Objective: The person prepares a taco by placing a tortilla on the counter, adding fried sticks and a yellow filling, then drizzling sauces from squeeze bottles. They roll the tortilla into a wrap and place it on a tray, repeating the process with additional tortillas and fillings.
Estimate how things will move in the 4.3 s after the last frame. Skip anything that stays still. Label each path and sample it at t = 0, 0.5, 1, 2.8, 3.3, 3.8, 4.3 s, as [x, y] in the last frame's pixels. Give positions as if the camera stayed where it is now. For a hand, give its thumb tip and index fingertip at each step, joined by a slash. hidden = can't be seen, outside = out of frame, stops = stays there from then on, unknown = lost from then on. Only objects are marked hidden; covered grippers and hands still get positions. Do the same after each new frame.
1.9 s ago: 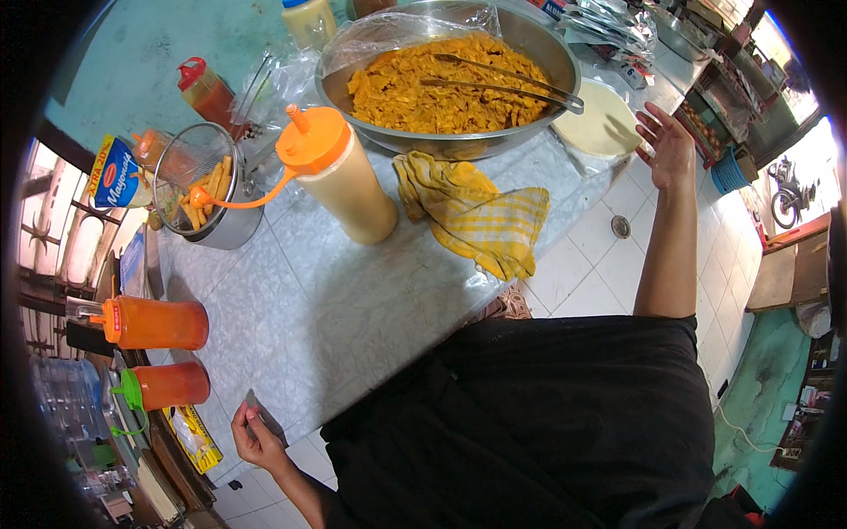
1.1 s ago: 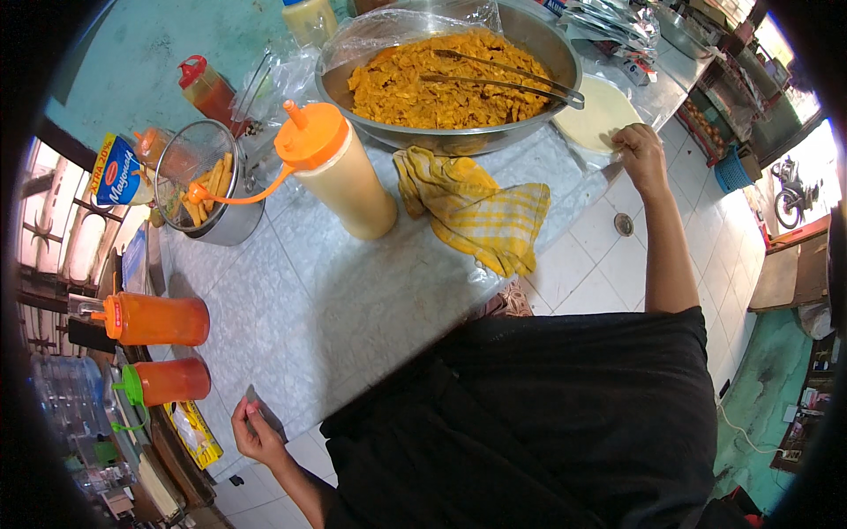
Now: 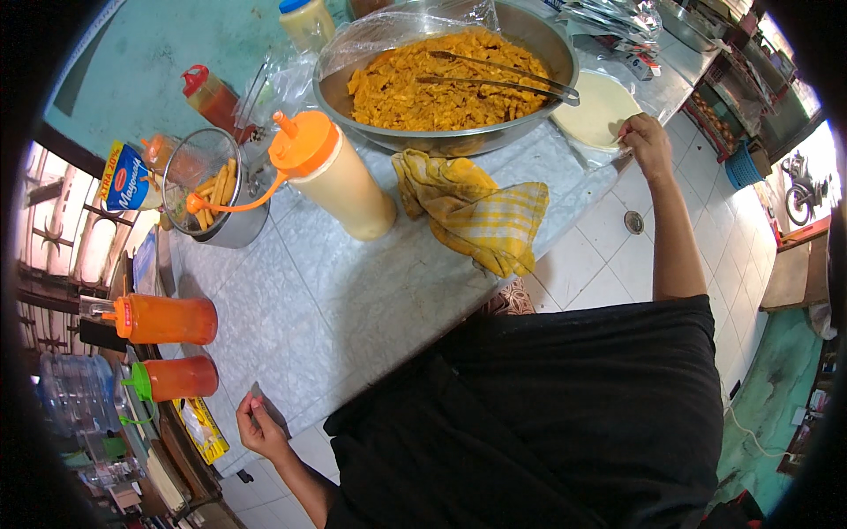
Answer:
stack of tortillas in plastic: [596, 110] [599, 113] [599, 101] [330, 307] [325, 339] [329, 343] [335, 347]
left hand: [253, 403]/[248, 395] [254, 402]/[250, 394] [257, 396]/[255, 390] [255, 313]/[243, 295] [262, 335]/[263, 324] [272, 318]/[266, 301] [281, 307]/[272, 291]
right hand: [629, 136]/[627, 127] [649, 130]/[630, 139] [629, 105]/[618, 105] [301, 233]/[287, 213] [314, 280]/[292, 262] [304, 281]/[296, 275] [303, 282]/[301, 280]

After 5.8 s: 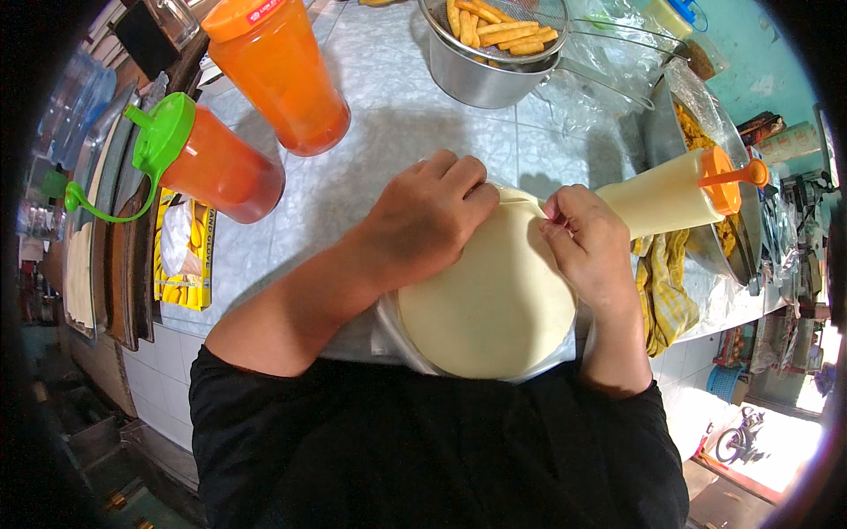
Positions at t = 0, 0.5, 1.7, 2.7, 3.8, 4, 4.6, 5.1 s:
single round tortilla: hidden hidden hidden hidden [487, 285] [489, 287] [497, 300] [497, 297]
left hand: [467, 217]/[480, 201] [454, 166]/[457, 153] [466, 190]/[482, 160] [461, 208]/[460, 198] [464, 162]/[457, 173] [453, 210]/[438, 209] [494, 223]/[466, 233] [472, 176]/[458, 212]
right hand: [550, 222]/[558, 217] [555, 221]/[560, 215] [546, 215]/[555, 203] [542, 217]/[551, 201] [516, 222]/[519, 178] [511, 222]/[509, 185] [521, 198]/[511, 200] [520, 201]/[515, 174]

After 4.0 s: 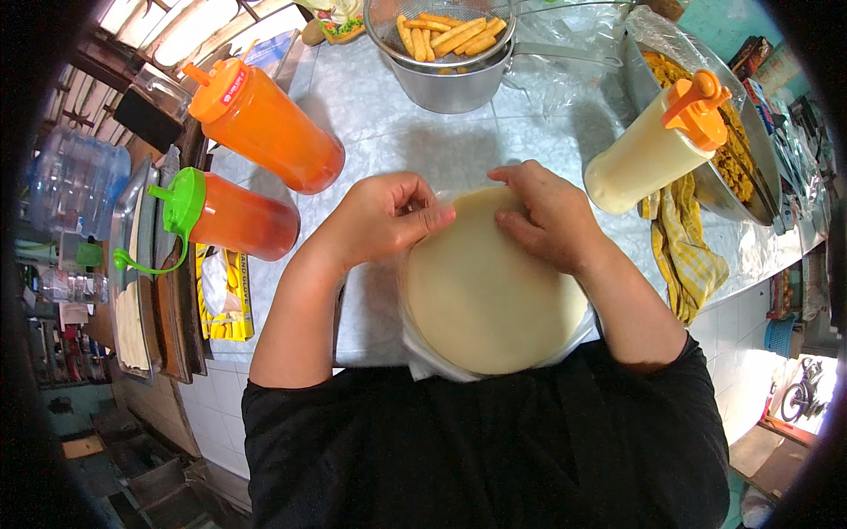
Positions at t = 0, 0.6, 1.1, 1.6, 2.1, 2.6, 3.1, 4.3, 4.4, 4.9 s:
stack of tortillas in plastic: [496, 282] [500, 295] [499, 289] [492, 300] [473, 315] [444, 243] [458, 251] [486, 232] [487, 234] [452, 283]
single round tortilla: [496, 279] [501, 290] [501, 287] [498, 300] [482, 313] [538, 270] [470, 327] [507, 433] [523, 438] [503, 427]
clear plastic separator sheet: hidden hidden hidden hidden hidden hidden hidden [498, 440] [515, 446] [492, 434]
left hand: [445, 214]/[434, 216] [479, 218]/[458, 232] [449, 180]/[445, 215] [456, 215]/[432, 226] [439, 182]/[430, 204] [441, 169]/[430, 178] [433, 150]/[420, 159] [425, 149]/[425, 144] [421, 147]/[424, 142] [452, 167]/[477, 171]
right hand: [507, 214]/[498, 179] [505, 189]/[502, 193] [505, 191]/[498, 167] [459, 228]/[458, 220] [418, 250]/[425, 240] [432, 327]/[455, 317] [477, 389]/[501, 377] outside/[619, 492] outside/[640, 501] [629, 334]/[659, 289]

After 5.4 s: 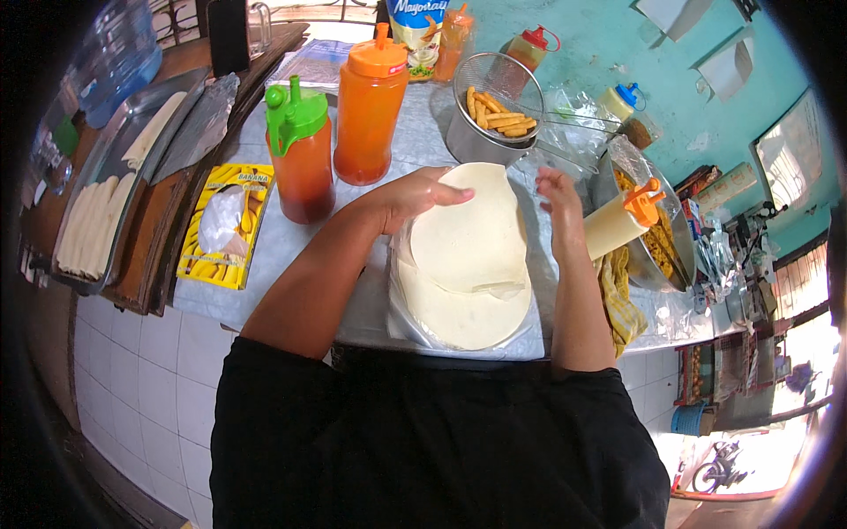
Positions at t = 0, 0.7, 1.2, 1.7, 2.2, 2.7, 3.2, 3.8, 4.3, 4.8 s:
stack of tortillas in plastic: [466, 315] [445, 295] [420, 336] [622, 358] [681, 323] [681, 311] stops
single round tortilla: [467, 231] [448, 157] [435, 170] [438, 197] [474, 240] [499, 234] [495, 244] [500, 243] [526, 260] [548, 287]
clear plastic separator sheet: [466, 245] [431, 132] hidden hidden hidden [525, 243] [517, 272] [526, 247] [478, 236] [466, 248]
left hand: [471, 185]/[479, 191] [414, 139]/[411, 118] [401, 135]/[404, 133] [395, 124]/[425, 143] [449, 166]/[473, 188] [507, 275]/[518, 262] [508, 321]/[532, 264] [514, 289]/[511, 287] [421, 144]/[421, 146] [413, 130]/[413, 134]
right hand: [539, 184]/[534, 174] [487, 244]/[473, 232] [448, 320]/[431, 298] [654, 378]/[647, 358] [689, 342]/[687, 337] [565, 283]/[526, 268] [545, 273]/[503, 256] [541, 282]/[502, 259] [599, 277]/[564, 249] [618, 289]/[590, 264]

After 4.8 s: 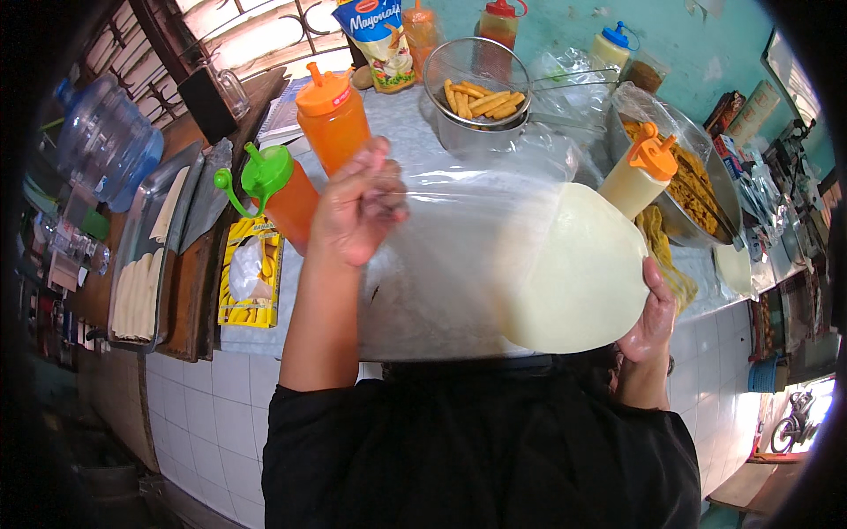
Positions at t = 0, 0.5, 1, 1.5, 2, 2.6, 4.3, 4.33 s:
single round tortilla: [574, 271] [612, 277] [489, 293] [488, 295] [489, 294] [500, 293] [493, 280] [493, 280]
clear plastic separator sheet: [463, 251] [404, 279] [325, 291] [414, 129] [391, 108] hidden hidden hidden
left hand: [377, 150]/[380, 153] [227, 207]/[229, 202] [233, 263]/[233, 241] [449, 47]/[462, 32] [437, 138]/[413, 116] [484, 237]/[478, 229] [452, 195]/[452, 155] [452, 194]/[452, 154]
right hand: [652, 260]/[616, 237] [684, 264]/[656, 241] [507, 349]/[492, 300] [451, 324]/[449, 271] [453, 322]/[451, 268] [487, 299]/[468, 264] [501, 172]/[492, 165] [506, 146]/[497, 140]

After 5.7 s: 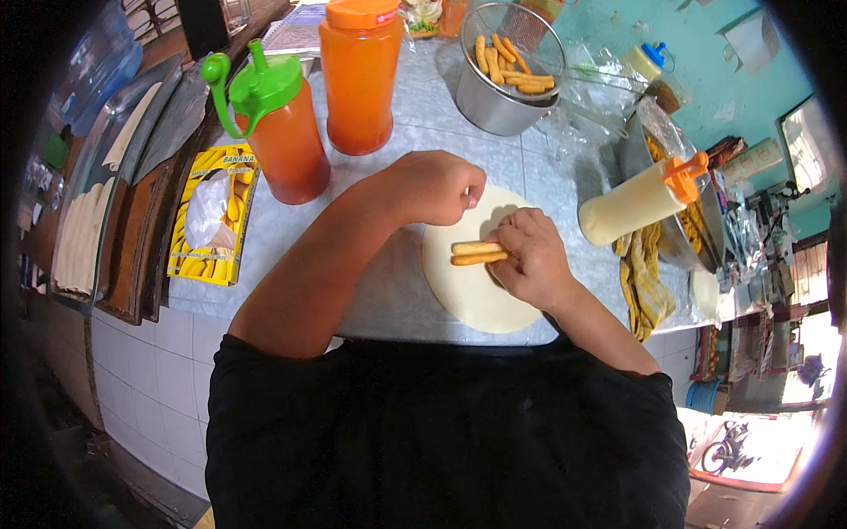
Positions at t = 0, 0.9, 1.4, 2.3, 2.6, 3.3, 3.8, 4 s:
left hand: [465, 202]/[468, 194] [459, 245]/[470, 232] [464, 246]/[474, 234] [478, 247]/[479, 225] [481, 219]/[479, 200] [479, 216]/[473, 201] stops
right hand: [497, 263]/[493, 238] [502, 282]/[504, 268] [569, 223]/[565, 211] [548, 142]/[547, 138] [522, 75]/[512, 67] [506, 64]/[517, 56] [503, 62]/[501, 56] [500, 63]/[500, 57]

